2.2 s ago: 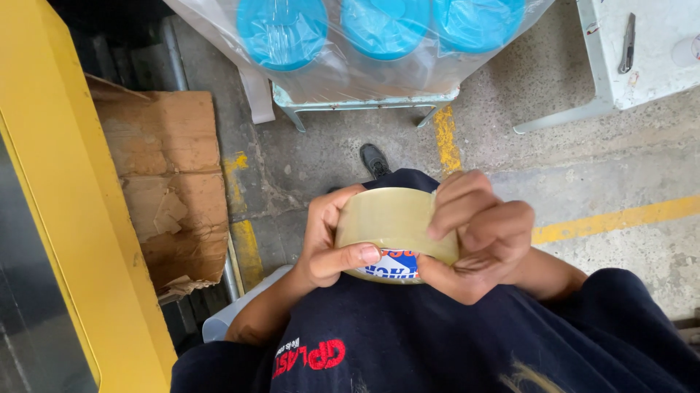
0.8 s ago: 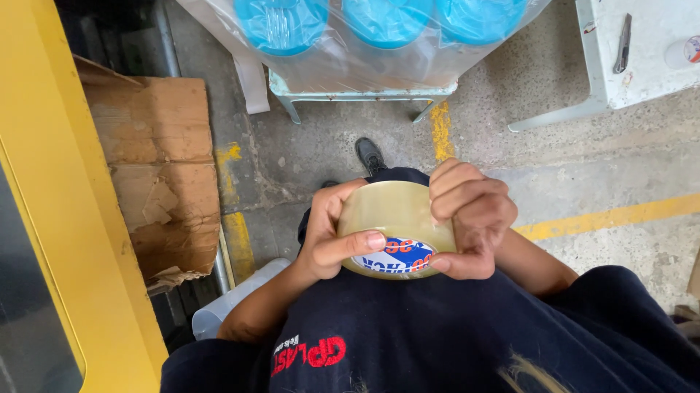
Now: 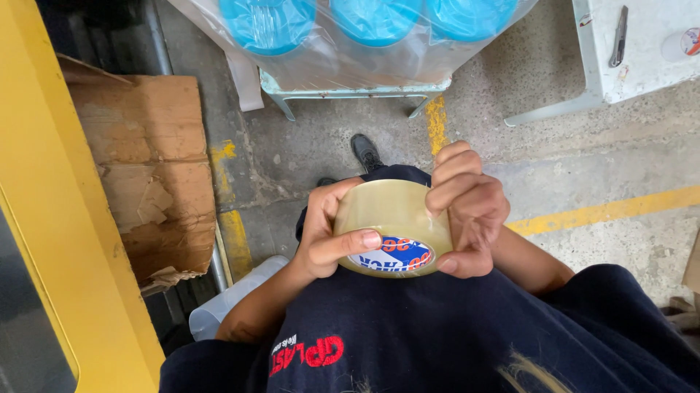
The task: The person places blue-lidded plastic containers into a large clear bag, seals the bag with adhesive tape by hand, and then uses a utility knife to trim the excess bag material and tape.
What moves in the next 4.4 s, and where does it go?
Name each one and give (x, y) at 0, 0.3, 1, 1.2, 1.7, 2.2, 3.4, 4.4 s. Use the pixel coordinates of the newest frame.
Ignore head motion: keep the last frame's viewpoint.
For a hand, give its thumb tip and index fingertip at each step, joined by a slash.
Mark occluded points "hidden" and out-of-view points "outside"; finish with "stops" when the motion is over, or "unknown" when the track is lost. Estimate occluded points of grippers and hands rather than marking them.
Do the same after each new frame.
roll of clear packing tape: (392, 227) (398, 221) (393, 214) (386, 212) (380, 217) (377, 223) (385, 225) (382, 229)
left hand: (377, 239)/(372, 222) (378, 235)/(375, 216) (371, 209)/(376, 198) (363, 204)/(368, 196) (357, 214)/(364, 202) (355, 222)/(362, 206) (354, 237)/(365, 208) (351, 241)/(363, 210)
right hand: (438, 267)/(463, 229) (457, 250)/(464, 197) (422, 222)/(423, 203) (414, 206)/(411, 193) (402, 211)/(411, 206) (429, 221)/(423, 204) (441, 217)/(429, 176) (433, 247)/(405, 223)

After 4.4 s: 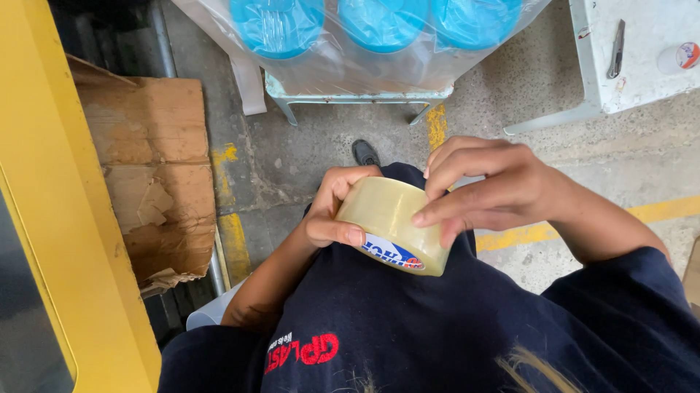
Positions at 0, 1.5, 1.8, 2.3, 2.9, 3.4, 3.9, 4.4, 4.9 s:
roll of clear packing tape: (394, 226) (356, 183) (380, 147) outside outside outside outside outside outside
left hand: (363, 238)/(373, 209) (327, 128)/(358, 126) (355, 53)/(391, 41) outside outside outside outside outside outside
right hand: (445, 244)/(418, 220) (404, 186)/(376, 127) (429, 119)/(395, 118) outside outside outside outside outside outside

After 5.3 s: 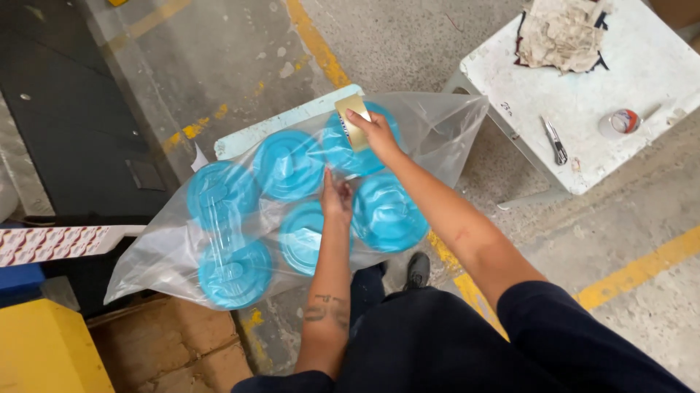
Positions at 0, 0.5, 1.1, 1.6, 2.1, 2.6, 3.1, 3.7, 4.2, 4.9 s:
roll of clear packing tape: (353, 122) (347, 97) (375, 155) (415, 262) (410, 270) hidden hidden (421, 272) (410, 271) (372, 282)
utility knife: (555, 141) (555, 141) (555, 141) (555, 141) (555, 141) (555, 141) (555, 141) (466, 239) (437, 242) (400, 269)
left hand: (333, 168)/(337, 177) (385, 188)/(373, 178) (374, 170)/(369, 162) (363, 157)/(360, 148) (364, 164)/(361, 165) (421, 278)/(416, 273) (438, 244)/(431, 232) (416, 251)/(402, 242) (413, 256)/(395, 246) (382, 285)/(362, 283)
right hand: (345, 113)/(351, 125) (331, 78)/(342, 88) (360, 146)/(371, 155) (406, 260)/(426, 277) (402, 285)/(414, 265) (390, 252)/(399, 253) (541, 165)/(559, 152) (467, 244)/(459, 231) (437, 248)/(434, 243) (395, 281)/(383, 249)

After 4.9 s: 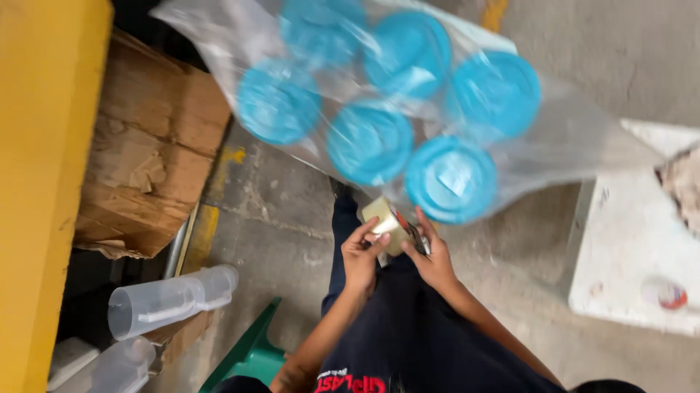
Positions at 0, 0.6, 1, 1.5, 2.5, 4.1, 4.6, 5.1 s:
roll of clear packing tape: (385, 225) (302, 61) (343, 3) (222, 7) (191, 16) (299, 42) (305, 45) (312, 48)
utility knife: (417, 237) (321, 33) outside outside outside (304, 21) (322, 28) (339, 36)
clear bag of blue-lidded containers: (388, 107) (388, 107) (372, 100) (391, 102) (395, 108) (400, 105) (395, 116) (394, 116)
left hand: (391, 235)/(375, 218) (182, 46)/outside (267, 25)/(290, 18) (266, 76)/(264, 73) (260, 57)/(261, 56) (565, 172)/(572, 132) (596, 145)/(596, 136) (536, 139)/(547, 135)
right hand: (404, 242)/(421, 209) (307, 55)/(307, 54) outside (205, 6)/(216, 4) (189, 28)/(207, 22) (302, 51)/(320, 52) unknown

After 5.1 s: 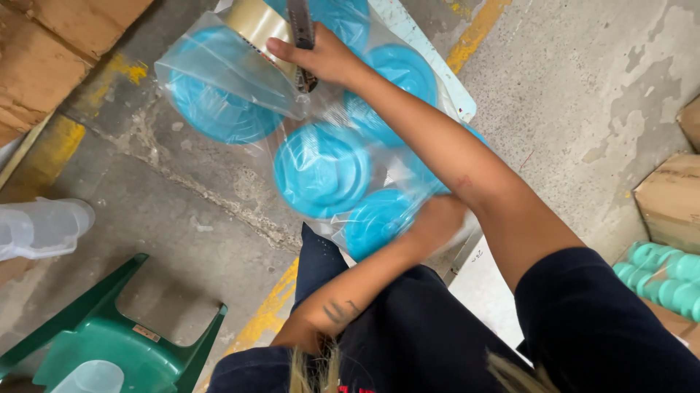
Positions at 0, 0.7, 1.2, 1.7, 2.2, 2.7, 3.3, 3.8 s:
roll of clear packing tape: (262, 31) (385, 154) (473, 243) (435, 215) (423, 210) (424, 219) (416, 237) (409, 234)
utility knife: (302, 35) (396, 127) (497, 235) (451, 211) (427, 200) (434, 208) (464, 228) (442, 217)
clear bag of blue-lidded containers: (334, 126) (354, 141) (389, 162) (396, 200) stops
left hand: (448, 214)/(456, 213) (398, 174)/(391, 176) (382, 167)/(376, 179) (430, 242)/(432, 249) (429, 220)/(421, 216) (420, 223)/(413, 209) (418, 222)/(407, 221) (415, 217)/(405, 224)
right hand: (269, 47)/(293, 54) (380, 169)/(385, 164) (477, 256)/(481, 253) (438, 221)/(446, 222) (417, 203)/(420, 210) (423, 208)/(425, 215) (458, 233)/(460, 226) (449, 221)/(449, 219)

